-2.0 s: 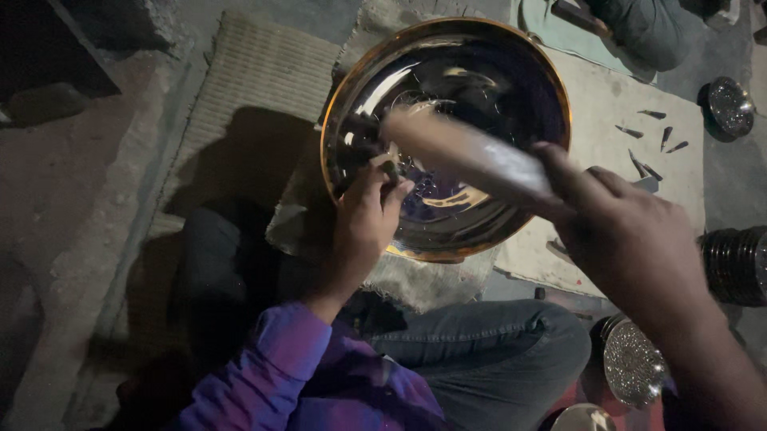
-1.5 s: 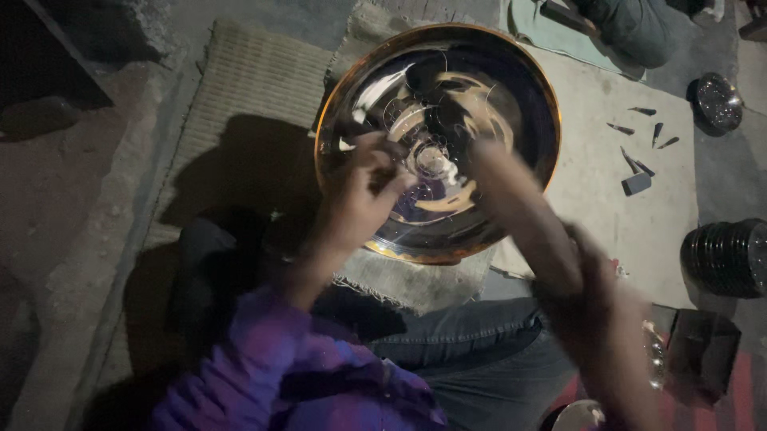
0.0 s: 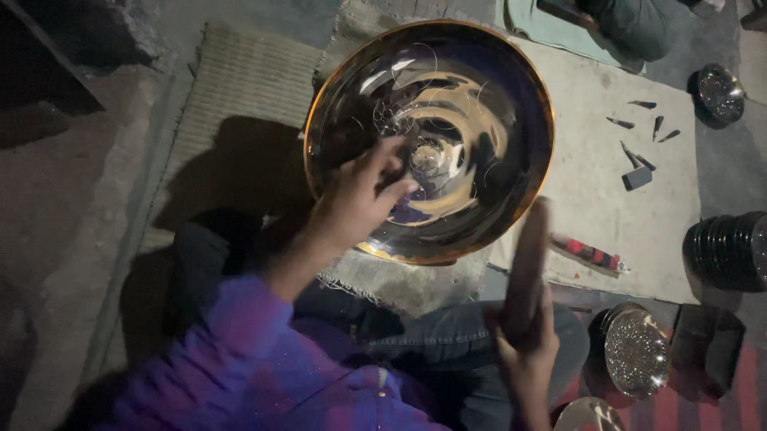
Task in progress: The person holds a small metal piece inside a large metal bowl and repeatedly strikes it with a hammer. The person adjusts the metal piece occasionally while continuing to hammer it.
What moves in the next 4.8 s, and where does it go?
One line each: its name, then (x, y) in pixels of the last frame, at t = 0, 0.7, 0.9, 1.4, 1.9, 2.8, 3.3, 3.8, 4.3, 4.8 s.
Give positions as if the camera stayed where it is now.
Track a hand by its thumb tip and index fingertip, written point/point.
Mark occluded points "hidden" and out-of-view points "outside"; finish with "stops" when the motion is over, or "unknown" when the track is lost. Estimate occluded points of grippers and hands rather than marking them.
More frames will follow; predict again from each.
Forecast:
wooden mallet stick: (526, 278) (518, 207) (519, 202) (548, 234) (511, 295) (526, 258) (549, 233) (533, 219) (510, 174) (544, 215)
small metal punch: (401, 164) (384, 196) (390, 189) (444, 196) (458, 215) (450, 196) (441, 187) (394, 182) (396, 182) (423, 191)
left hand: (414, 183)/(405, 141) (413, 192)/(399, 164) (418, 193)/(408, 174) (420, 212)/(455, 188) (430, 226)/(473, 210) (432, 212)/(465, 190) (424, 203)/(454, 173) (415, 194)/(397, 160) (418, 196)/(400, 164) (436, 208)/(447, 165)
right hand: (491, 319)/(540, 281) (526, 219)/(514, 169) (537, 221)/(522, 168) (528, 280)/(556, 225) (481, 330)/(526, 294) (513, 303)/(553, 267) (528, 276)/(552, 229) (566, 234)/(532, 189) (561, 227)/(533, 161) (565, 251)/(568, 188)

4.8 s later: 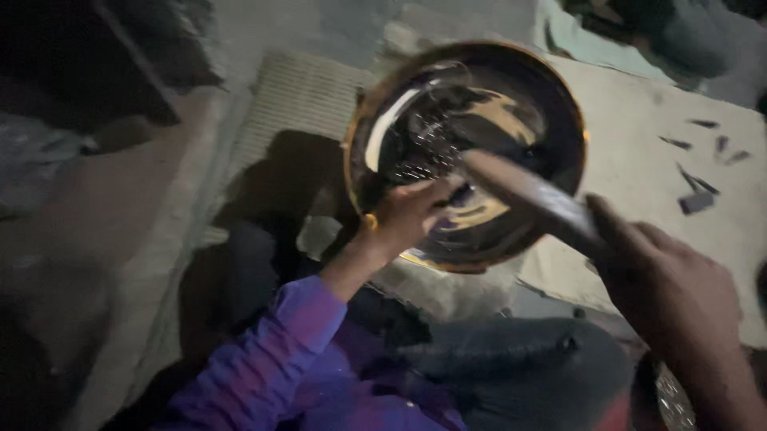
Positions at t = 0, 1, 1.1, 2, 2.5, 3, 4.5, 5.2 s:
wooden mallet stick: (569, 221) (549, 317) (541, 319) (615, 268) (565, 238) (576, 180) (582, 332) (553, 371)
small metal punch: (451, 195) (471, 187) (477, 195) (483, 203) (433, 187) (426, 199) (375, 193) (344, 233)
left hand: (463, 212)/(473, 171) (464, 208)/(484, 173) (473, 219)/(495, 184) (467, 216)/(495, 188) (455, 200)/(438, 169) (457, 206)/(436, 182) (400, 212)/(391, 184) (365, 249)/(356, 224)
right hand: (591, 258)/(594, 195) (502, 360)/(552, 327) (494, 358)/(541, 327) (559, 307)/(598, 268) (598, 282)/(598, 230) (589, 233)/(608, 169) (567, 385)/(605, 333) (517, 405)/(571, 360)

